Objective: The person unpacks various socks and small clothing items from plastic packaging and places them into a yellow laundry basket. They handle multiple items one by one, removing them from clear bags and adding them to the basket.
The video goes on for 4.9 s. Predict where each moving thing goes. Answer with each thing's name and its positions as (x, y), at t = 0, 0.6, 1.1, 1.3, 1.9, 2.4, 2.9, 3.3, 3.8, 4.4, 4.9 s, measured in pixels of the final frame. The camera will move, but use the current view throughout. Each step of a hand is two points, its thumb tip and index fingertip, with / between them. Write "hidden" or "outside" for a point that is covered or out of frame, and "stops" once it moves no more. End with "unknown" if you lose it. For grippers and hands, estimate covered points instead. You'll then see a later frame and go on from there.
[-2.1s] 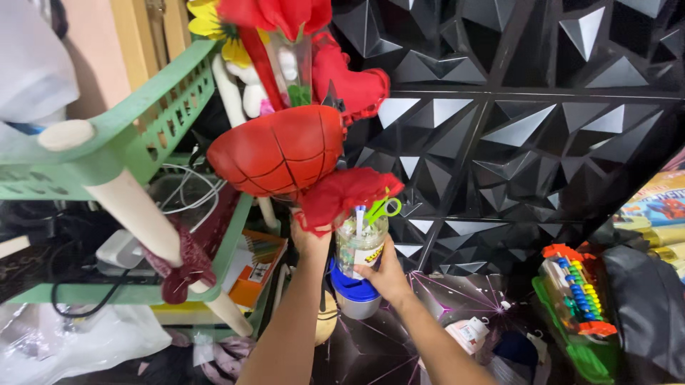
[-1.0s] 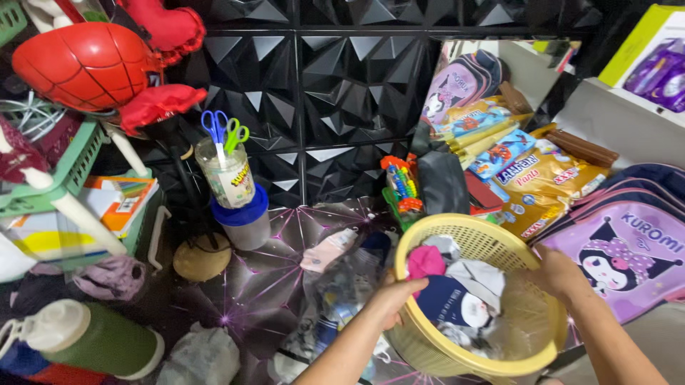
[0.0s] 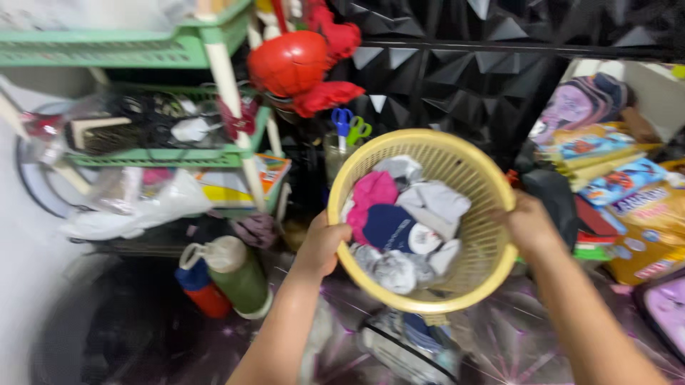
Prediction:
yellow laundry basket: (422, 222) (344, 241) (340, 236) stops
navy socks with white label: (400, 230) (400, 230) (318, 238) (326, 238) (434, 220) (509, 330) (507, 339) stops
clear zip bag of grey socks: (405, 351) (405, 351) (405, 351) (405, 351) (405, 351) (405, 351) (405, 351) (405, 351) (405, 351) (397, 342) (422, 338)
left hand: (349, 234)/(354, 213) (298, 236)/(301, 228) (298, 222)/(293, 211) (297, 215)/(278, 191) (388, 251)/(388, 232) (370, 220)/(364, 198) (418, 288)/(427, 274) (374, 290)/(387, 275) (334, 320)/(342, 310) (349, 348)/(353, 331) (406, 295)/(408, 300)
right hand: (489, 217)/(486, 203) (389, 218)/(389, 200) (338, 257)/(333, 227) (349, 244)/(343, 222) (475, 221)/(469, 219) (546, 318)/(544, 319) (451, 341)/(447, 318) (323, 347)/(319, 343) (342, 347)/(344, 340) (365, 364)/(373, 330) (436, 343)/(449, 328)

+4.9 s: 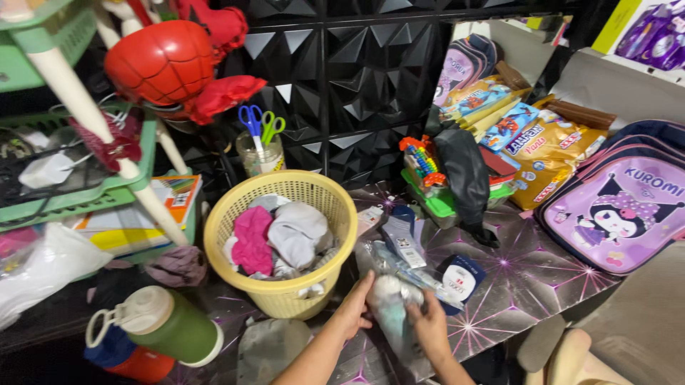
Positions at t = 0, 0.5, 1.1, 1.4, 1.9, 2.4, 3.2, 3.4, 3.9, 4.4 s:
clear zip bag of grey socks: (396, 310) (383, 314) (393, 298) (415, 292) (427, 298) (433, 299) (420, 305) (401, 303) (398, 283) (398, 283)
pale pink socks: (367, 220) (367, 220) (367, 220) (367, 220) (367, 220) (367, 220) (367, 220) (367, 220) (367, 220) (405, 211)
clear plastic sock wrapper: (367, 220) (367, 220) (367, 220) (367, 220) (367, 220) (367, 220) (367, 220) (367, 220) (367, 220) (401, 214)
left hand: (369, 276)/(370, 279) (370, 290)/(365, 286) (368, 284)/(375, 279) (381, 312)/(375, 305) (449, 253)/(448, 237) (467, 247)/(460, 241) (392, 264)/(382, 251) (395, 294)/(383, 271) (376, 314)/(367, 295) (399, 277)/(386, 258)
right hand: (408, 308)/(414, 290) (395, 355)/(383, 329) (434, 252)/(426, 244) (451, 250)/(452, 240) (467, 251)/(465, 242) (483, 240)/(477, 245) (421, 278)/(429, 280) (393, 277)/(401, 272) (349, 274)/(348, 257) (442, 213)/(444, 207)

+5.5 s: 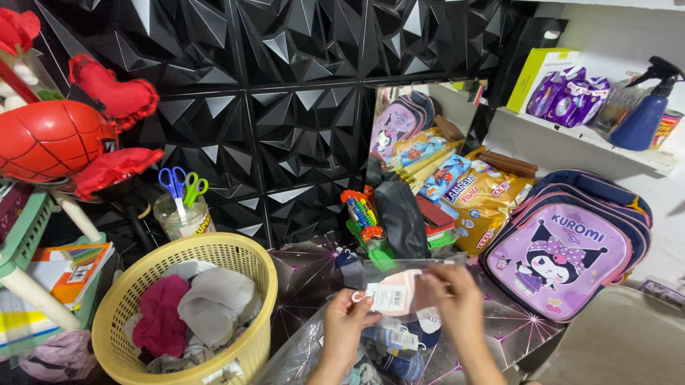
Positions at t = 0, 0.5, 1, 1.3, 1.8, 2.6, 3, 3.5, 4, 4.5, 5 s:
pale pink socks: (405, 292) (386, 303) (382, 318) (379, 322) (361, 288) (359, 294) (363, 309) (344, 305) (357, 329) (393, 297) (385, 287)
clear plastic sock wrapper: (405, 280) (386, 297) (382, 321) (379, 324) (361, 284) (358, 286) (360, 305) (338, 303) (359, 322) (408, 288) (393, 280)
white card sock label: (385, 297) (374, 301) hidden hidden hidden hidden hidden hidden hidden (440, 274) hidden
left hand: (368, 298)/(369, 300) (354, 293)/(351, 297) (365, 290)/(359, 293) (362, 286)/(358, 288) (359, 278)/(354, 272) (353, 283)/(356, 282) (360, 290)/(360, 292) (362, 304)/(363, 304) (373, 274)/(367, 281) (349, 278)/(355, 273) (368, 292)/(366, 290)
right hand: (430, 279)/(434, 267) (395, 278)/(400, 276) (365, 265)/(378, 273) (367, 259)/(377, 272) (371, 267)/(372, 262) (358, 281)/(358, 274) (368, 284)/(366, 284) (368, 296)/(367, 286) (389, 286)/(382, 277) (468, 260)/(463, 257) (447, 277)/(451, 247)

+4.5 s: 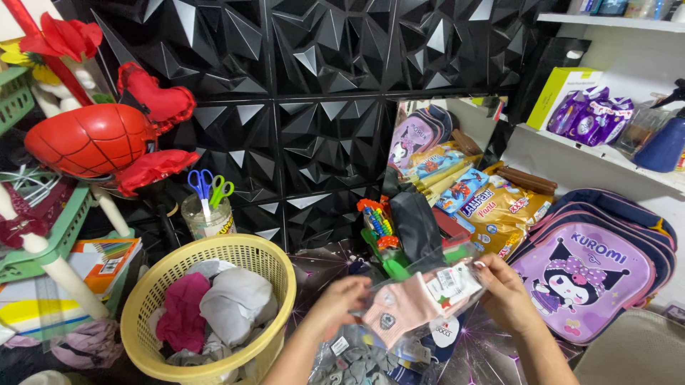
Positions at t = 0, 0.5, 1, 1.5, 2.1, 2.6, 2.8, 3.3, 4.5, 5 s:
pale pink socks: (405, 306) (397, 295) (399, 296) (394, 291) (424, 303) (432, 295) (416, 300) (387, 300) (499, 294) (468, 308)
clear plastic sock wrapper: (420, 297) (405, 288) (399, 294) (420, 286) (431, 304) (435, 293) (423, 301) (387, 305) hidden hidden
white card sock label: (452, 286) hidden hidden hidden (455, 309) (461, 287) hidden hidden hidden (446, 297)
left hand: (361, 284)/(367, 279) (380, 299)/(378, 297) (383, 302)/(381, 300) (362, 279)/(365, 282) (391, 295)/(386, 293) (391, 310)/(389, 299) (372, 285)/(373, 287) (372, 285)/(371, 292) (437, 317)/(411, 281) (434, 287)/(438, 282)
right hand: (482, 272)/(476, 269) (460, 288)/(465, 258) (405, 297)/(398, 292) (406, 306)/(398, 296) (402, 302)/(406, 296) (401, 309)/(401, 300) (412, 305)/(415, 296) (392, 303)/(397, 297) (535, 282)/(525, 267) (520, 285)/(538, 267)

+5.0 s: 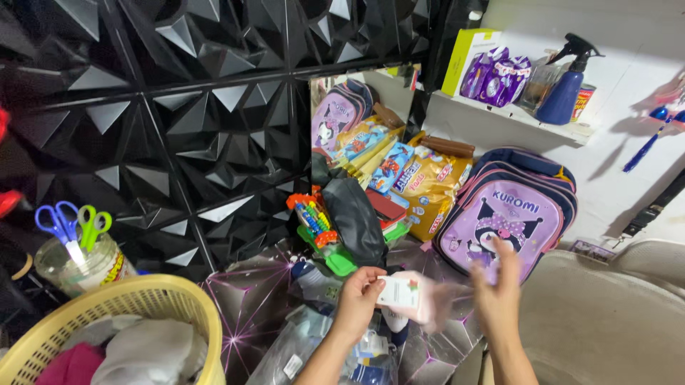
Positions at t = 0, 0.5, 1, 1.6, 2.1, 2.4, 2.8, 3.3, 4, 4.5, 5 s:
pale pink socks: (420, 298) (410, 307) (411, 304) (430, 296) (389, 305) (362, 298) (233, 286) (182, 317) (185, 348) stops
white card sock label: (397, 291) (408, 282) (385, 278) (371, 296) hidden hidden hidden hidden hidden hidden hidden
packet of blue striped socks: (351, 344) (351, 344) (351, 344) (351, 344) (351, 344) (351, 344) (351, 344) (351, 344) (345, 339) (351, 309) (342, 325)
left hand: (384, 283)/(386, 276) (394, 287)/(385, 279) (391, 282)/(385, 288) (351, 290)/(346, 280) (379, 289)/(380, 283) (337, 271)/(338, 267) (187, 282)/(151, 268) (148, 321)/(122, 300) outside/(312, 368) (313, 381)/(314, 355) (290, 336)/(299, 332)
right hand: (465, 266)/(478, 243) (404, 301)/(405, 295) (416, 287)/(411, 278) (441, 280)/(431, 274) (397, 287)/(385, 281) (380, 315)/(376, 308) (275, 280)/(273, 267) (172, 323)/(169, 294) (386, 367)/(389, 345) (407, 307)/(404, 299) (414, 318)/(409, 311)

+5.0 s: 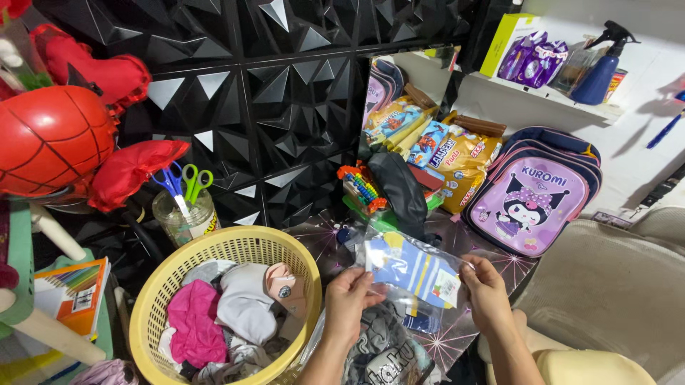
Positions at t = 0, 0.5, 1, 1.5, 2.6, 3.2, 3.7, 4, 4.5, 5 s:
packet of blue striped socks: (410, 268) (409, 260) (403, 251) (389, 266) (390, 295) (404, 306) (471, 302) (486, 262) (518, 179) (467, 203)
left hand: (369, 276)/(375, 273) (360, 273)/(346, 266) (404, 280)/(407, 266) (385, 279)/(388, 282) (379, 287)/(376, 288) (421, 270)/(427, 267) (461, 293)/(450, 283) (463, 303)/(453, 297) (438, 154)/(443, 157) (383, 167)/(384, 152)
right hand: (465, 265)/(460, 260) (477, 274)/(474, 262) (418, 287)/(416, 266) (390, 285)/(394, 275) (406, 286)/(404, 275) (440, 288)/(437, 276) (485, 309)/(492, 289) (523, 319)/(525, 301) (539, 190)/(509, 176) (500, 206)/(507, 180)

